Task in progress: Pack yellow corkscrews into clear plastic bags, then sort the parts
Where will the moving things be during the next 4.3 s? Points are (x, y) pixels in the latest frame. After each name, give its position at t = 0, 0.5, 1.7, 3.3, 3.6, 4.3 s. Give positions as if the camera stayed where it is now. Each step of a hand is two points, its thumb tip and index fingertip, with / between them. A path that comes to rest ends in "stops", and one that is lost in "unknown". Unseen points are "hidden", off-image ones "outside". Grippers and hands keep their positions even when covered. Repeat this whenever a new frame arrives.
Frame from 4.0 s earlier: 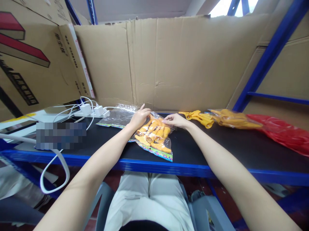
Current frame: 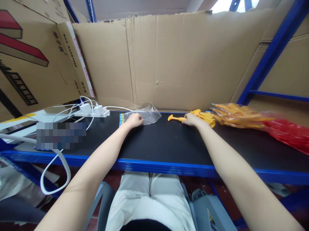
clear plastic bag with colorful header: (141, 117) (142, 119) (139, 119) (148, 121) (159, 121) (160, 123)
yellow corkscrew: (178, 119) (170, 112) (162, 123) (153, 124) (154, 122) (149, 126)
left hand: (143, 120)/(142, 122) (145, 124)/(146, 122) (145, 119)/(143, 120) (137, 112)/(135, 111) (139, 116)/(141, 116) (144, 120)/(145, 117)
right hand: (182, 124)/(184, 121) (174, 117)/(175, 115) (167, 127)/(166, 125) (158, 128)/(158, 127) (158, 126)/(158, 125) (158, 129)/(154, 124)

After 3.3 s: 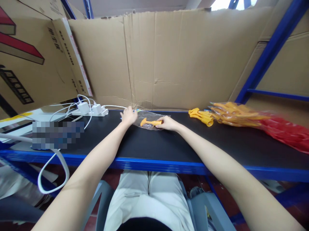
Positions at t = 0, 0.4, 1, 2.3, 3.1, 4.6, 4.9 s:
clear plastic bag with colorful header: (146, 120) (157, 120) (158, 122) (151, 119) (153, 121) (159, 122) (159, 122)
yellow corkscrew: (151, 123) (152, 121) (147, 125) (143, 125) stops
yellow corkscrew: hidden hidden hidden (182, 115) (160, 122) (153, 118) (152, 116)
left hand: (136, 111)/(134, 110) (138, 115)/(140, 115) (142, 119)/(144, 116) (133, 121)/(136, 118) (141, 119)/(143, 119) (142, 119)/(146, 117) (143, 119)/(147, 118)
right hand: (156, 127)/(157, 126) (157, 125)/(157, 124) (156, 127)/(153, 123) (182, 117)/(184, 117) (160, 119)/(161, 120) (158, 122)/(159, 118) (159, 121)/(160, 121)

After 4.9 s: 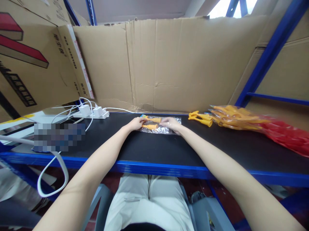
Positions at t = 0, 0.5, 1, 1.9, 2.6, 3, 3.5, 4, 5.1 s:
clear plastic bag with colorful header: (159, 125) (159, 125) (157, 126) (150, 122) (151, 123) (153, 125) stops
yellow corkscrew: hidden hidden hidden (182, 122) (176, 115) (164, 121) (164, 122) (156, 121) (155, 122)
left hand: (143, 122)/(147, 120) (143, 122)/(147, 121) (151, 122)/(150, 120) (143, 119)/(142, 117) (143, 118)/(144, 117) (145, 119)/(146, 120) (147, 120)/(147, 124) (148, 119)/(149, 116) (151, 122)/(148, 124)
right hand: (159, 124)/(161, 124) (158, 129)/(159, 128) (157, 129)/(157, 128) (187, 117)/(188, 118) (181, 119)/(181, 119) (169, 125)/(170, 125) (169, 124)/(169, 123) (162, 123)/(161, 119) (159, 127)/(159, 126)

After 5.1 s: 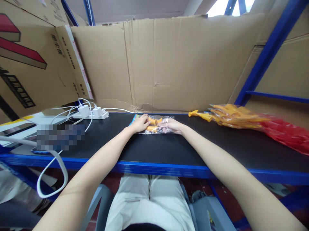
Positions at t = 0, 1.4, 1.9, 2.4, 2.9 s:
yellow corkscrew: (196, 114) (196, 114) (194, 115) (185, 119) (183, 120)
yellow corkscrew: (205, 117) (205, 117) (199, 118) (196, 120) (198, 119)
left hand: (151, 122)/(148, 124) (144, 121)/(142, 123) stops
right hand: (159, 126)/(158, 126) (200, 118)/(201, 113) (197, 117)/(196, 117) (188, 120)/(185, 117) (184, 115)/(182, 117)

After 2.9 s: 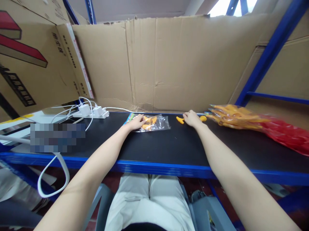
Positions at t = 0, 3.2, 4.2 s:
yellow corkscrew: (199, 119) (191, 121) (166, 121)
left hand: (145, 122)/(144, 122) (145, 118)/(145, 114) (147, 118)/(148, 114)
right hand: (184, 115)/(183, 117) (189, 123)/(191, 121) (168, 123)/(166, 121)

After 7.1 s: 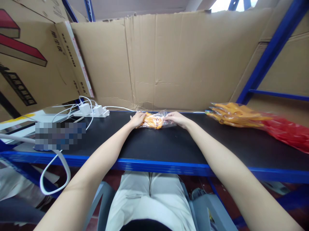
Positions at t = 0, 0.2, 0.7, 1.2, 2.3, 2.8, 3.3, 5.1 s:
clear plastic bag with colorful header: (154, 120) (152, 123) (160, 130) (158, 133) (156, 133) (154, 135) (153, 140) hidden
left hand: (145, 113)/(147, 117) (144, 111)/(145, 116) (145, 116)/(145, 118) (146, 119)/(144, 121) (141, 121)/(144, 121) (142, 119)/(144, 121) (145, 117)/(148, 120) (145, 124)/(146, 121)
right hand: (163, 119)/(165, 121) (170, 117)/(171, 118) (166, 116)/(167, 120) (166, 120)/(166, 121) (171, 122)/(169, 122) (163, 122)/(167, 121) (160, 124)/(157, 126) unknown

